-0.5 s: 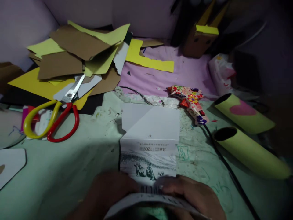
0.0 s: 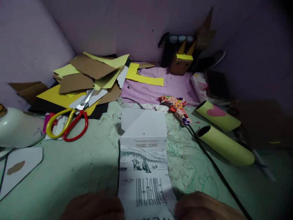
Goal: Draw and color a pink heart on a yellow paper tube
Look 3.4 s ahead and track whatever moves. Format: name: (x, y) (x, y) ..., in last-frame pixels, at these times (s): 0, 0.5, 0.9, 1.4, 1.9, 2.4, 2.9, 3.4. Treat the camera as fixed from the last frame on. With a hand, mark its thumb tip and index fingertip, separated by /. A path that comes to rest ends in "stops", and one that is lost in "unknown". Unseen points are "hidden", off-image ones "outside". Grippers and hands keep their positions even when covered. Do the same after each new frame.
printed white and brown cardboard strip: (145, 166) (144, 176) (144, 169) (142, 171) (141, 171) (142, 166) (142, 172) (157, 154)

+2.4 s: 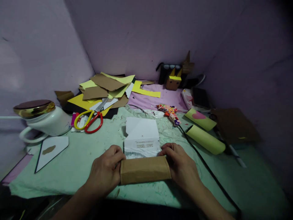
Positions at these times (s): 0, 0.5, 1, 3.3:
printed white and brown cardboard strip: (143, 153) (143, 155) (154, 136) (153, 143)
left hand: (119, 162)/(125, 164) (119, 166)/(127, 170) (135, 144)/(134, 146) (148, 160)/(145, 152)
right hand: (168, 163)/(159, 157) (165, 162)/(162, 161) (168, 141)/(170, 139) unknown

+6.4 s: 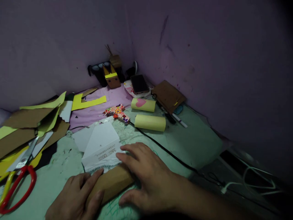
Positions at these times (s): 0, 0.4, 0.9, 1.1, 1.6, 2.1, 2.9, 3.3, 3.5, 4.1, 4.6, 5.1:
printed white and brown cardboard strip: (104, 161) (100, 167) (107, 162) (103, 165) (89, 175) (97, 169) (99, 168) stops
left hand: (97, 190)/(99, 169) (75, 198)/(91, 170) outside/(28, 205) outside/(42, 202) outside/(79, 193) (97, 206)/(93, 184) (98, 204)/(96, 182) stops
right hand: (116, 211)/(116, 157) (102, 209)/(101, 178) (122, 191)/(108, 177) unknown

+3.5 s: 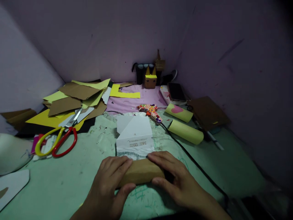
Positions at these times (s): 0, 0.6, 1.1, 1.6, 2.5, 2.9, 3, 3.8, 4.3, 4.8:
left hand: (130, 180)/(133, 161) (129, 181)/(133, 162) (131, 180)/(133, 162) (131, 180)/(132, 162) (130, 180)/(132, 162) (131, 180)/(133, 161) (131, 179)/(133, 160) (130, 180)/(132, 161) (131, 181)/(133, 161) (119, 172)/(123, 156)

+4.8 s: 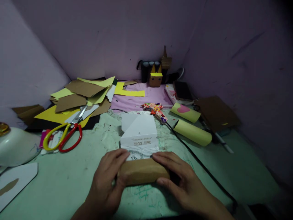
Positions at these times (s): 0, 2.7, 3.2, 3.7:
printed white and brown cardboard strip: (140, 150) (147, 145) (135, 151) (144, 167)
right hand: (158, 179)/(152, 157) (187, 169)/(159, 169) (165, 170)/(164, 182) (166, 165)/(155, 171)

